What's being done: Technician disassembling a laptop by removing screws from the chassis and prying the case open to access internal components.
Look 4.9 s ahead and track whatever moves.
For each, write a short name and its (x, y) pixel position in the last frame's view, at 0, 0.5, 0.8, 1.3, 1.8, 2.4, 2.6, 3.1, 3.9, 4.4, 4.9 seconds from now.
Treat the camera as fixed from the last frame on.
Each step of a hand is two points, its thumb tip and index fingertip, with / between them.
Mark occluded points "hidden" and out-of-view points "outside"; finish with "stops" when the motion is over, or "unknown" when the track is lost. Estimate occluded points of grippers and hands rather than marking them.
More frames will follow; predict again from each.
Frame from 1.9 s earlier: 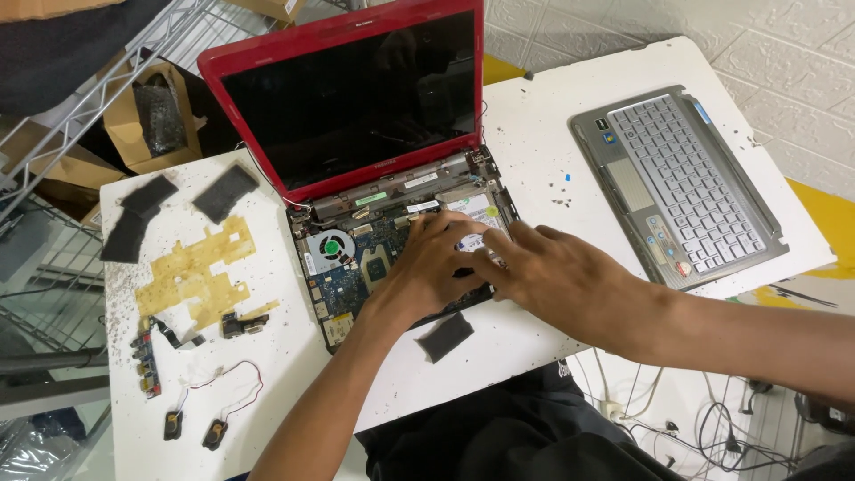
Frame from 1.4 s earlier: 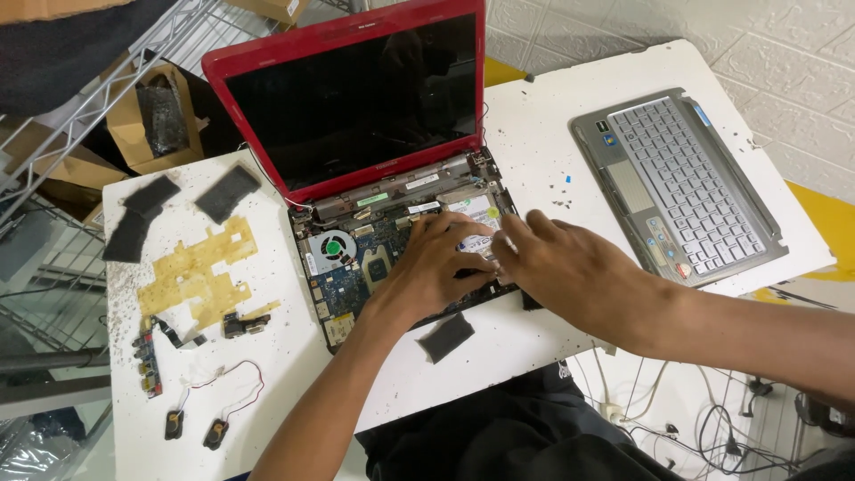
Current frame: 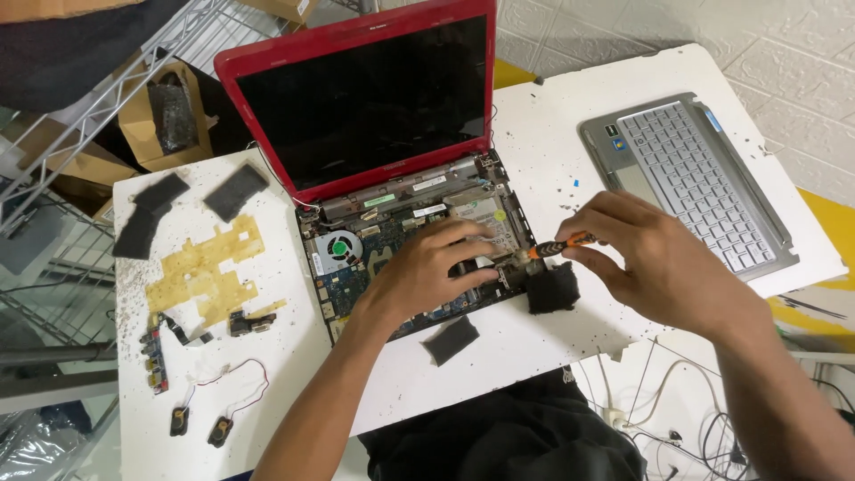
orange and black screwdriver: (556, 247) (551, 266) (582, 282) (584, 326) (563, 290) (598, 189) (616, 191) (567, 254) (582, 264) (572, 287) (615, 230)
left hand: (493, 276)/(494, 251) (505, 266)/(507, 250) (527, 308)/(529, 304) (545, 325)/(541, 325) (538, 311)/(538, 301) (513, 269)/(504, 265) (508, 275)/(501, 270) (508, 275)/(510, 268) (514, 254)/(519, 253) (542, 279)/(548, 276) (523, 266)/(530, 256)
right hand: (568, 257)/(558, 240) (573, 279)/(560, 262) (551, 307)/(556, 285) (561, 323)/(541, 313) (548, 302)/(535, 306) (593, 202)/(600, 206) (607, 197)/(611, 208) (549, 256)/(552, 266) (550, 273)/(556, 273) (551, 285)/(549, 275) (605, 233)/(609, 238)

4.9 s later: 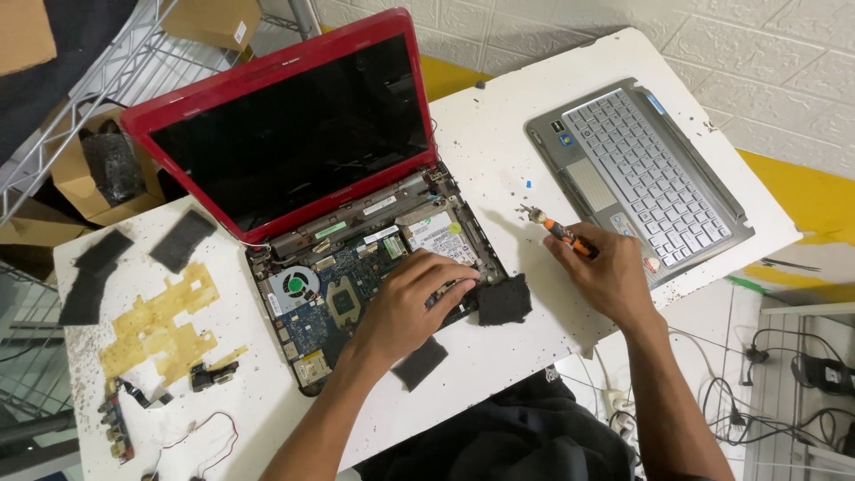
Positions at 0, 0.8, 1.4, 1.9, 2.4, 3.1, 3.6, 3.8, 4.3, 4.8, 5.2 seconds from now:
orange and black screwdriver: (562, 234) (551, 254) (540, 248) (505, 249) (503, 251) (481, 261) (486, 267) (477, 260) hidden hidden hidden
left hand: (470, 288)/(476, 276) (463, 304)/(478, 295) (456, 287)/(458, 280) (453, 286)/(453, 281) (452, 284)/(450, 283) (453, 283)/(453, 277) (455, 289)/(452, 283) stops
right hand: (553, 240)/(559, 242) (539, 267)/(548, 244) (538, 240)/(539, 229) (499, 253)/(534, 237) (500, 259)/(534, 237) (471, 270)/(492, 258) (475, 265)/(498, 264) (463, 253)/(473, 241) (516, 276)/(496, 270) (506, 273)/(477, 269) (507, 285)/(475, 278)

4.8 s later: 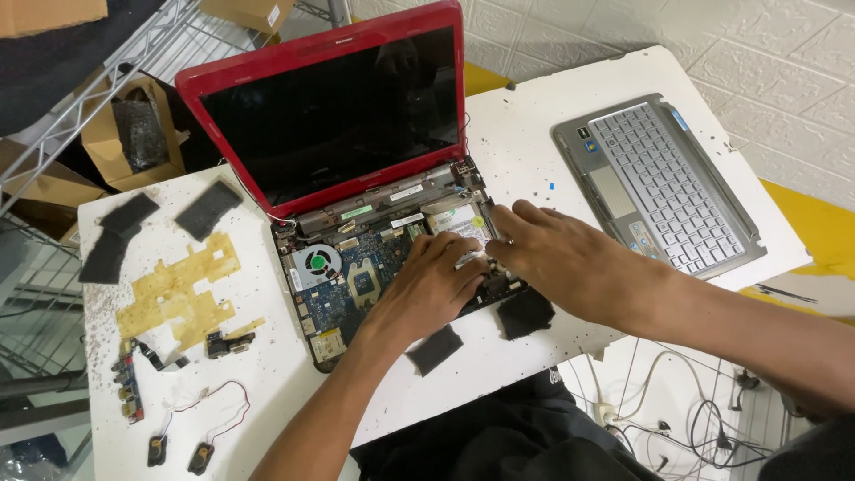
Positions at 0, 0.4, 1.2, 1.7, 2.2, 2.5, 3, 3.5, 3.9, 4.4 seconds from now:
orange and black screwdriver: hidden hidden hidden hidden hidden hidden (545, 258) (594, 233) (552, 268) (548, 274)
left hand: (482, 278)/(481, 270) (480, 277)/(481, 272) (481, 277)/(480, 271) (478, 277)/(479, 273) (479, 278)/(477, 274) (481, 281)/(478, 273) (491, 285)/(491, 259) (489, 282)/(492, 260) (499, 289)/(502, 285) (509, 295)/(519, 293)
right hand: (541, 263)/(511, 257) (538, 275)/(507, 266) (540, 261)/(506, 264) (536, 278)/(501, 268) (555, 260)/(534, 253) (542, 253)/(528, 258) (551, 273)/(547, 251) (606, 245)/(600, 232) (510, 294)/(507, 282) (503, 300)/(505, 298)

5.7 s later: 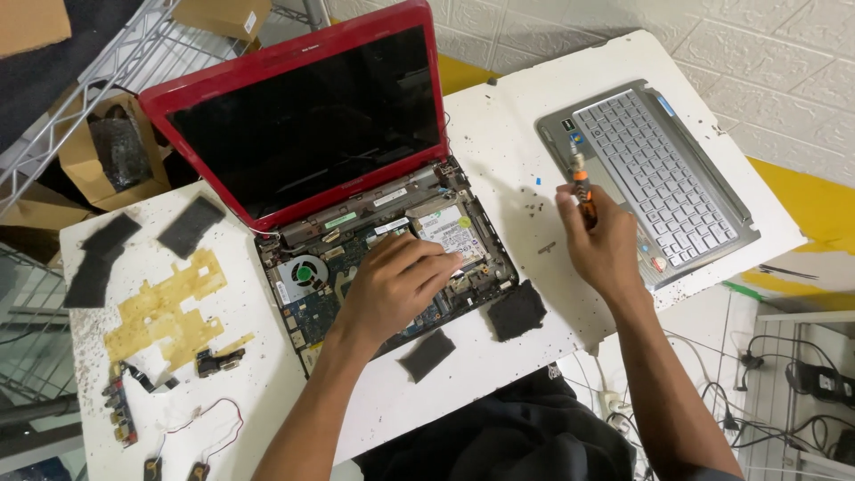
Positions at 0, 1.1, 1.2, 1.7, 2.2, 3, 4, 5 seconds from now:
orange and black screwdriver: (583, 191) (491, 254) (490, 254) (483, 257) (459, 265) hidden hidden hidden
left hand: (458, 267)/(459, 265) (445, 279)/(440, 279) (446, 277)/(443, 278) (443, 281)/(441, 280) (445, 287)/(437, 281) (433, 277)/(418, 289) stops
right hand: (562, 198)/(561, 203) (486, 257)/(479, 256) (487, 258)/(480, 257) (474, 265)/(472, 261) (453, 273)/(463, 264) (467, 269)/(445, 271) (471, 274)/(448, 279) (490, 266)/(479, 263)

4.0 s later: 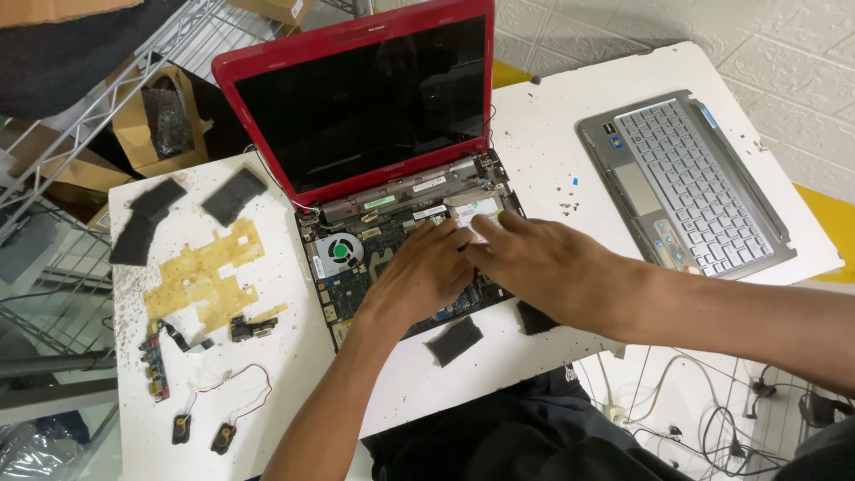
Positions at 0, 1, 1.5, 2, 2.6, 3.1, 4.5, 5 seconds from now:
orange and black screwdriver: hidden hidden hidden hidden hidden (521, 277) (554, 234) (598, 200)
left hand: (472, 264)/(460, 267) (472, 263)/(464, 269) (473, 267)/(464, 269) (475, 266)/(464, 271) (480, 266)/(471, 266) (492, 266)/(486, 254) (495, 254)/(498, 246) (500, 254)/(497, 249)
right hand: (521, 259)/(495, 263) (539, 254)/(527, 251) (537, 267)/(522, 268) (545, 256)/(528, 257) (579, 283)/(560, 285) (583, 297)/(563, 300) (564, 238)/(556, 227) (629, 204)/(606, 211)

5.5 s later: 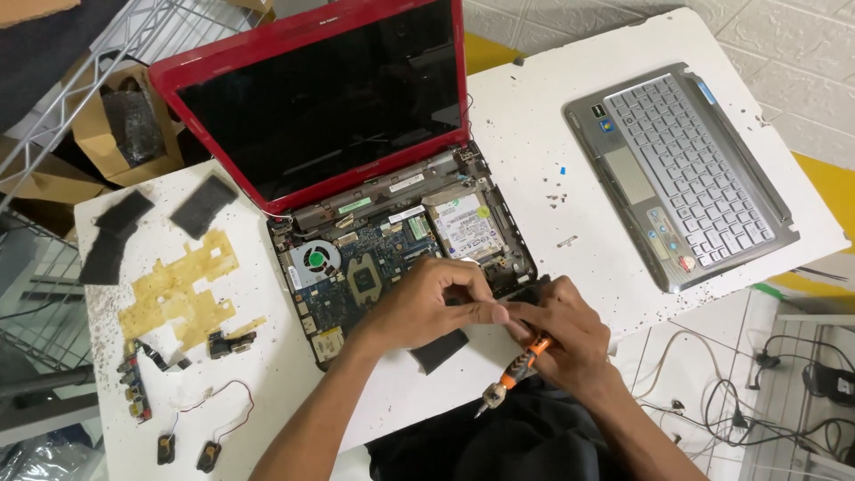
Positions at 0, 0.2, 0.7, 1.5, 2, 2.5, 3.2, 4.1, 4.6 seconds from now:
orange and black screwdriver: (518, 366) (526, 373) (564, 268) (571, 265) (583, 275) (489, 322) (489, 334) (518, 369) (596, 320)
red laptop with exposed motherboard: (371, 191) (371, 191) (371, 191) (371, 191) (371, 191) (371, 191) (371, 191) (377, 241) (385, 228)
left hand: (510, 313)/(489, 321) (511, 321)/(495, 323) (463, 272)/(467, 228) (469, 268)/(458, 249) (473, 274)/(466, 266) (476, 274)/(465, 266) (399, 367)/(392, 313) (355, 406)/(381, 359) (291, 351)/(344, 307)
right hand: (508, 320)/(508, 312) (512, 328)/(513, 322) (560, 252)/(565, 246) (566, 247)/(573, 245) (573, 249)/(574, 250) (494, 304)/(480, 282) (495, 298)/(468, 286) (531, 309)/(500, 314) (582, 257)/(564, 230)

